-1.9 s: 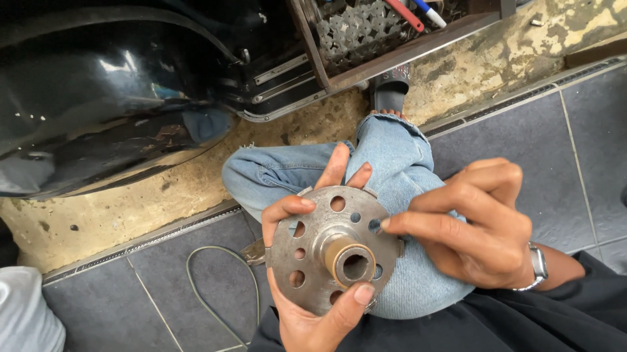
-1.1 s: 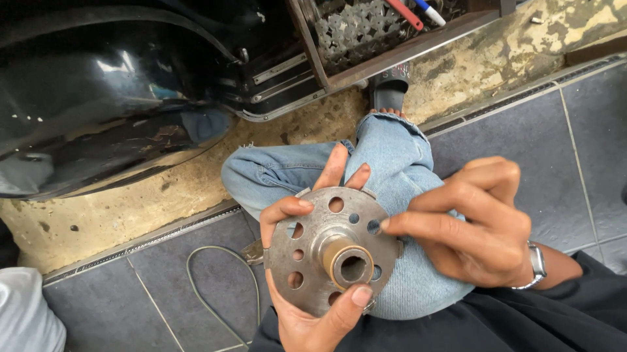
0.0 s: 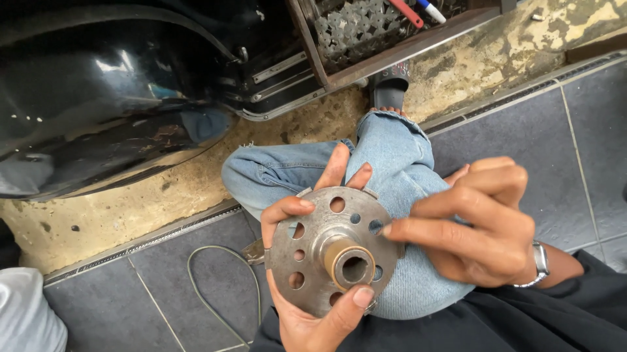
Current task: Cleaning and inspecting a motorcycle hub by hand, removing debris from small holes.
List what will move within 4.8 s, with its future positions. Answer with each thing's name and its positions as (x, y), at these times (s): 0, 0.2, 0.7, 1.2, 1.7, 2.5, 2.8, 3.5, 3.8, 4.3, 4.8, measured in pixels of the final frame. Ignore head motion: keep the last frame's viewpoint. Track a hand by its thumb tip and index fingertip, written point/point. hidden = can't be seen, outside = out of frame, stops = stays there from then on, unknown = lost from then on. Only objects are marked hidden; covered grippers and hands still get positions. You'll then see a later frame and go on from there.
round perforated metal hub with brass sleeve: (333, 251) (333, 251) (332, 252) (341, 264) (341, 273) (343, 256) (337, 255) (338, 254) (335, 251) stops
left hand: (366, 286)/(312, 207) (366, 286)/(310, 207) (362, 284)/(311, 204) (371, 301)/(317, 201) (364, 315)/(305, 198) (391, 298)/(311, 189) (392, 321)/(307, 189) (380, 282)/(313, 187) (377, 278)/(305, 187) (372, 274)/(301, 182) (374, 273)/(305, 185)
right hand: (409, 222)/(389, 231) (409, 221)/(388, 230) (410, 222)/(386, 229) (411, 232)/(394, 235) (403, 230)/(394, 225) (414, 214)/(415, 210) (405, 210)/(400, 207) (405, 205)/(411, 201) (399, 213)/(400, 208) (397, 211)/(395, 212) (399, 223)/(400, 222)

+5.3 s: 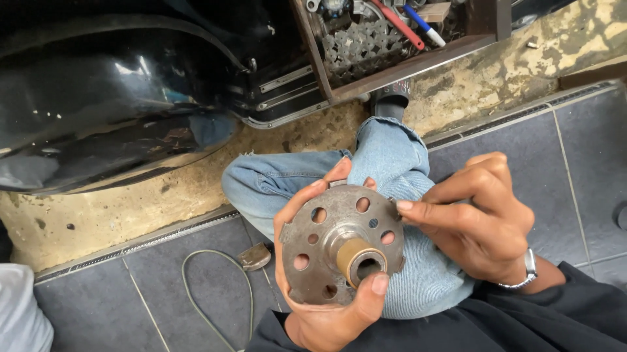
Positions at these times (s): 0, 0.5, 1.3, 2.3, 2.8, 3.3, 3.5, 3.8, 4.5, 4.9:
right hand: (403, 217)/(403, 214) (413, 205)/(406, 216) (418, 200)/(407, 219) (419, 197)/(407, 217) (404, 222)/(403, 231) (412, 222)/(410, 221) (408, 220)/(408, 222) (412, 227)/(409, 228) (419, 232)/(412, 233) (427, 212)/(412, 229)

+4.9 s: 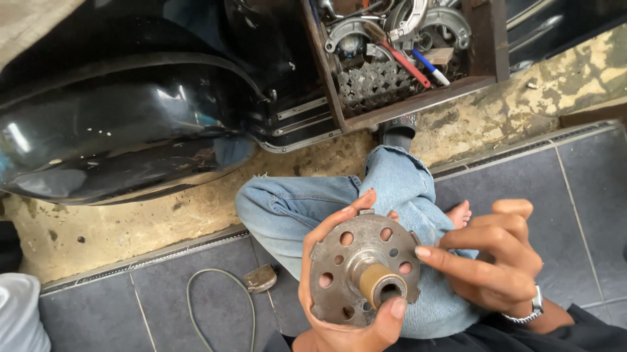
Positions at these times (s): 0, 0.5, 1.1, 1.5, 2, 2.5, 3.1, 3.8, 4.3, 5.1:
round perforated metal hub with brass sleeve: (364, 271) (362, 273) (367, 266) (365, 261) (364, 255) (366, 255) (365, 255) (365, 256) (369, 259) (375, 265)
left hand: (400, 294)/(346, 209) (399, 301)/(348, 211) (400, 294)/(351, 208) (398, 288)/(349, 204) (402, 282)/(354, 203) (402, 280)/(355, 203) (403, 278)/(354, 203) (401, 282)/(356, 204) (399, 294)/(361, 205) (331, 294)/(359, 248)
right hand: (433, 236)/(419, 251) (429, 236)/(416, 250) (428, 225)/(437, 222) (421, 221)/(422, 223) (424, 210)/(419, 220) (419, 214)/(417, 225) (422, 207)/(418, 224) (425, 205)/(417, 225) (436, 224)/(440, 222) (440, 215)/(444, 211)

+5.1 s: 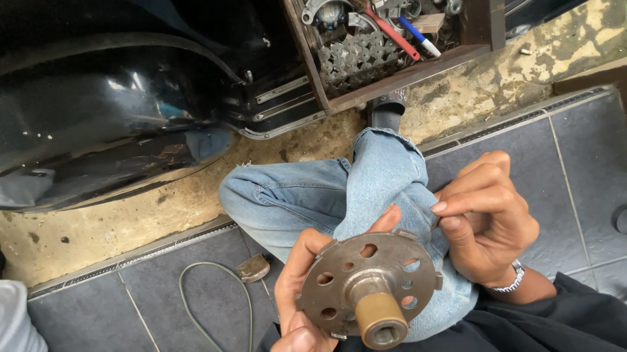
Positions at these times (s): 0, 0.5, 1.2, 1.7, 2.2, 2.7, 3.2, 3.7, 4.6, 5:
left hand: (319, 327)/(351, 262) (419, 351)/(370, 233) (412, 328)/(365, 225) (402, 328)/(354, 235) (401, 319)/(331, 249) (400, 317)/(327, 251) (399, 316)/(326, 254) (396, 317)/(324, 252) (398, 320)/(326, 254) (392, 318)/(322, 251)
right hand: (438, 216)/(442, 211) (445, 213)/(447, 208) (429, 202)/(425, 225) (417, 246)/(402, 246) (402, 250)/(401, 245) (401, 241)/(403, 238) (404, 249)/(404, 245) (407, 247)/(406, 245) (393, 246)/(394, 240) (395, 251)/(395, 247)

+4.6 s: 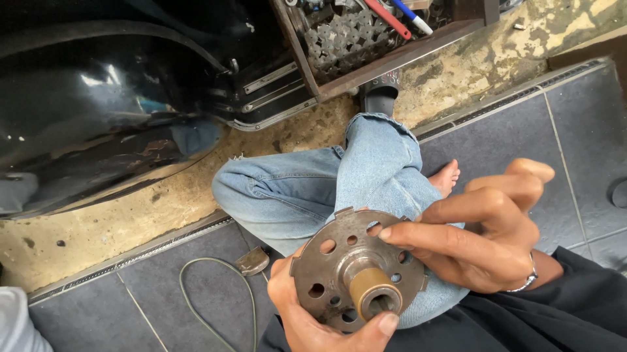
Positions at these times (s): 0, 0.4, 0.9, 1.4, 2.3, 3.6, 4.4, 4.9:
round perforated metal hub with brass sleeve: (359, 271) (358, 269) (359, 264) (359, 264) (359, 266) (372, 265) stops
left hand: (393, 311)/(319, 247) (388, 309)/(315, 243) (385, 308)/(314, 241) (385, 306)/(312, 242) (382, 308)/(312, 245) (392, 307)/(336, 242) (389, 307)/(354, 241) (393, 304)/(328, 245)
right hand: (387, 236)/(388, 230) (390, 241)/(389, 237) (391, 239)/(389, 237) (389, 240)/(389, 233) (394, 237)/(392, 235) (408, 241)/(399, 236) stops

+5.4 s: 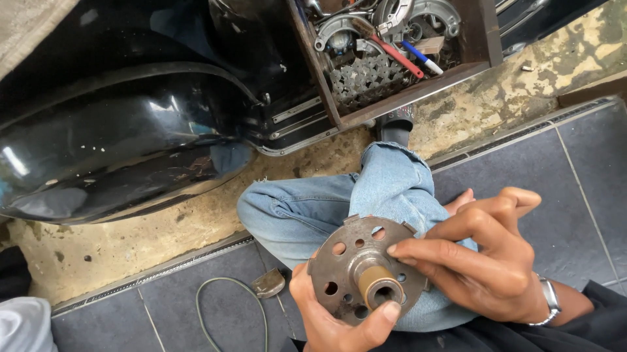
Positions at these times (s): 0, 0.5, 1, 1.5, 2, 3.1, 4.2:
left hand: (392, 301)/(393, 303) (390, 307)/(331, 249) (396, 309)/(336, 240) (394, 308)/(330, 245) (393, 309)/(331, 249) (387, 303)/(324, 247) (391, 303)/(325, 248)
right hand: (402, 249)/(398, 244) (397, 220)/(398, 213) (395, 233)/(391, 225) (398, 231)/(393, 226) (400, 232)/(394, 224) (405, 241)/(400, 231) (396, 227)/(399, 218)

